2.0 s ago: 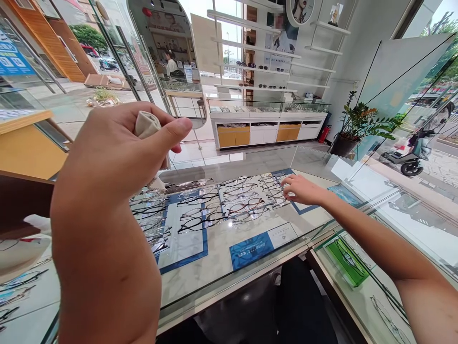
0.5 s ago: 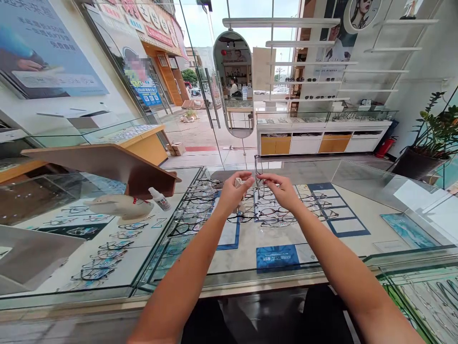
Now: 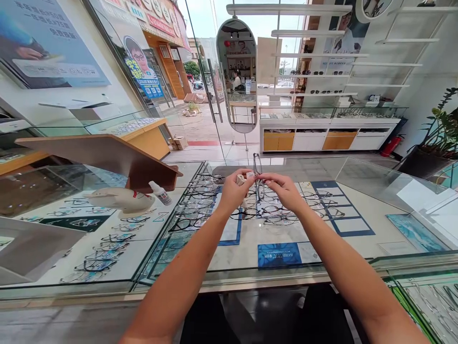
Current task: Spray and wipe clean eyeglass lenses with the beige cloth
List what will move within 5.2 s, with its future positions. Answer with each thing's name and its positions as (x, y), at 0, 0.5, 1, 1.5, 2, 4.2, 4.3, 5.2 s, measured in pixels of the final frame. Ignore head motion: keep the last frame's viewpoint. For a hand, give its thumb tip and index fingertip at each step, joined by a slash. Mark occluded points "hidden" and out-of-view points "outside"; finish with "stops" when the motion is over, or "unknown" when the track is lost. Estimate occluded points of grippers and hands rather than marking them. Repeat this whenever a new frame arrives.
thin dark-framed eyeglasses: (258, 177) (261, 178) (268, 177) (271, 173) (281, 166) (294, 157) (294, 159) (297, 161)
beige cleaning cloth: (241, 180) (242, 181) (235, 178) (230, 177) (255, 191) (236, 227) (232, 227) (228, 228)
small white spray bottle: (160, 193) (160, 193) (160, 193) (160, 193) (160, 193) (160, 193) (160, 193) (162, 182)
left hand: (257, 176)/(254, 175) (260, 178)/(256, 177) (246, 172)/(247, 170) (236, 168)/(234, 162) (266, 187)/(267, 181) (231, 197)/(232, 202) (225, 199)/(226, 198) (171, 186)/(164, 184)
right hand: (265, 182)/(256, 180) (264, 181)/(267, 179) (271, 179)/(271, 181) (276, 173)/(277, 177) (286, 166)/(283, 171) (296, 159)/(296, 162) (298, 158)/(297, 160) (303, 161)/(299, 161)

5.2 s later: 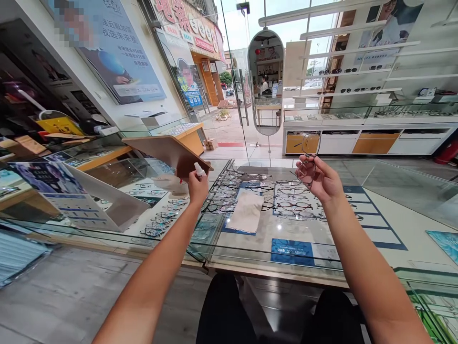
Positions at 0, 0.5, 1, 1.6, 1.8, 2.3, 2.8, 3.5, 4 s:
thin dark-framed eyeglasses: (309, 159) (296, 163) (279, 171) (274, 176) (286, 169) stops
small white spray bottle: (200, 172) (260, 168) (257, 170) (259, 171) (264, 177) (231, 157) (202, 164) hidden hidden
left hand: (204, 177)/(200, 175) (252, 154)/(264, 171) (254, 158)/(263, 175) (265, 167)/(265, 177) (276, 176)/(270, 180) (238, 155)/(235, 161) (209, 163)/(207, 164) (206, 166)/(203, 170) (203, 161)/(191, 155)
right hand: (314, 159)/(311, 160) (296, 164)/(299, 168) (278, 174)/(283, 178) (274, 177)/(279, 181) (287, 168)/(287, 172) (291, 167)/(293, 170) stops

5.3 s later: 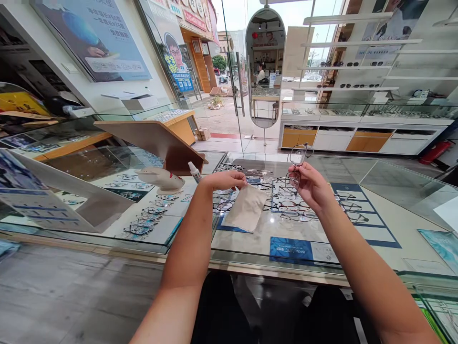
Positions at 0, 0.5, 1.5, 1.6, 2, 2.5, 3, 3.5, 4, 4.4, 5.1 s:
beige cleaning cloth: (245, 207) (287, 185) (295, 185) (296, 185) (300, 186) (294, 186) (296, 192) (299, 190) (289, 190) (299, 192) (297, 188)
left hand: (249, 188)/(242, 188) (272, 165)/(261, 171) (293, 180)/(280, 175) (297, 181)/(278, 174) (298, 184)/(296, 186) (298, 183)/(294, 179) (287, 175)/(289, 188) (300, 190)/(298, 183) (289, 173)/(288, 178) (292, 181)/(294, 188) (294, 178)/(289, 186)
right hand: (297, 168)/(302, 172) (299, 166)/(301, 172) (295, 166)/(295, 171) (295, 167)/(296, 172) (297, 167)/(295, 172) (295, 171)/(293, 174) (293, 173)/(293, 175) (298, 170)/(296, 171) (290, 174)/(291, 178) (296, 172)/(294, 173) (293, 172)/(291, 177)

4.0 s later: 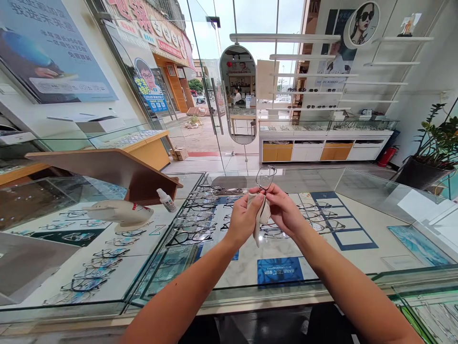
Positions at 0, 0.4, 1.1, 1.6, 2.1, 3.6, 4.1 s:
beige cleaning cloth: (260, 215) (271, 215) (264, 213) (264, 211) (271, 212) (265, 212) (269, 213)
left hand: (265, 193)/(266, 197) (269, 200)/(273, 206) (270, 198)/(267, 205) (275, 203)/(271, 195) (271, 202)/(274, 204) (276, 205)/(271, 202) (265, 196)/(270, 205)

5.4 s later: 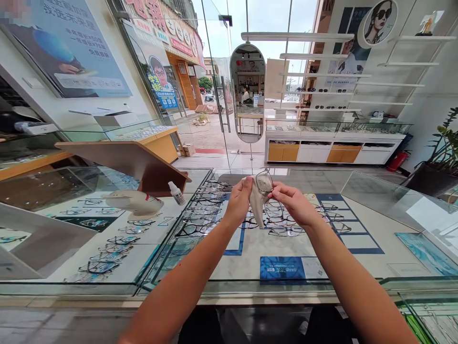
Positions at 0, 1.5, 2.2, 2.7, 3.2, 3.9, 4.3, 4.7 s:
thin dark-framed eyeglasses: (266, 188) (267, 191) (268, 193) (263, 195) (268, 195) (267, 193) (263, 194) (261, 199)
left hand: (252, 176)/(258, 185) (270, 196)/(265, 187) (270, 195)/(265, 185) (268, 186)/(260, 192) (262, 181)/(263, 188) (274, 198)/(262, 187) (272, 190)/(260, 192) (257, 179)/(253, 196)
right hand: (272, 192)/(270, 199) (271, 192)/(270, 200) (271, 193)/(271, 202) (268, 200)/(266, 205) (270, 194)/(270, 201) (271, 196)/(271, 202) (268, 200)/(265, 206) (264, 202)/(262, 209)

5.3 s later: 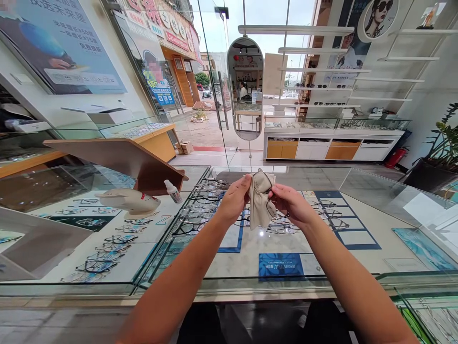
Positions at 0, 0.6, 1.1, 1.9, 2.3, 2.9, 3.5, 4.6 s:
thin dark-framed eyeglasses: (268, 192) (265, 191) (264, 191) (273, 183) (275, 182) (278, 179) stops
beige cleaning cloth: (260, 198) (260, 197) (257, 197) (256, 194) (257, 196) (257, 198) (264, 209) (266, 211)
left hand: (252, 175)/(259, 185) (258, 178)/(261, 188) (269, 190)/(262, 186) (246, 168)/(253, 174) unknown
right hand: (271, 187)/(269, 197) (266, 193)/(266, 201) (266, 192)/(266, 201) (278, 180)/(275, 186) (277, 179)/(276, 186) (271, 188)/(278, 186) (270, 188)/(279, 187) (266, 194)/(279, 189)

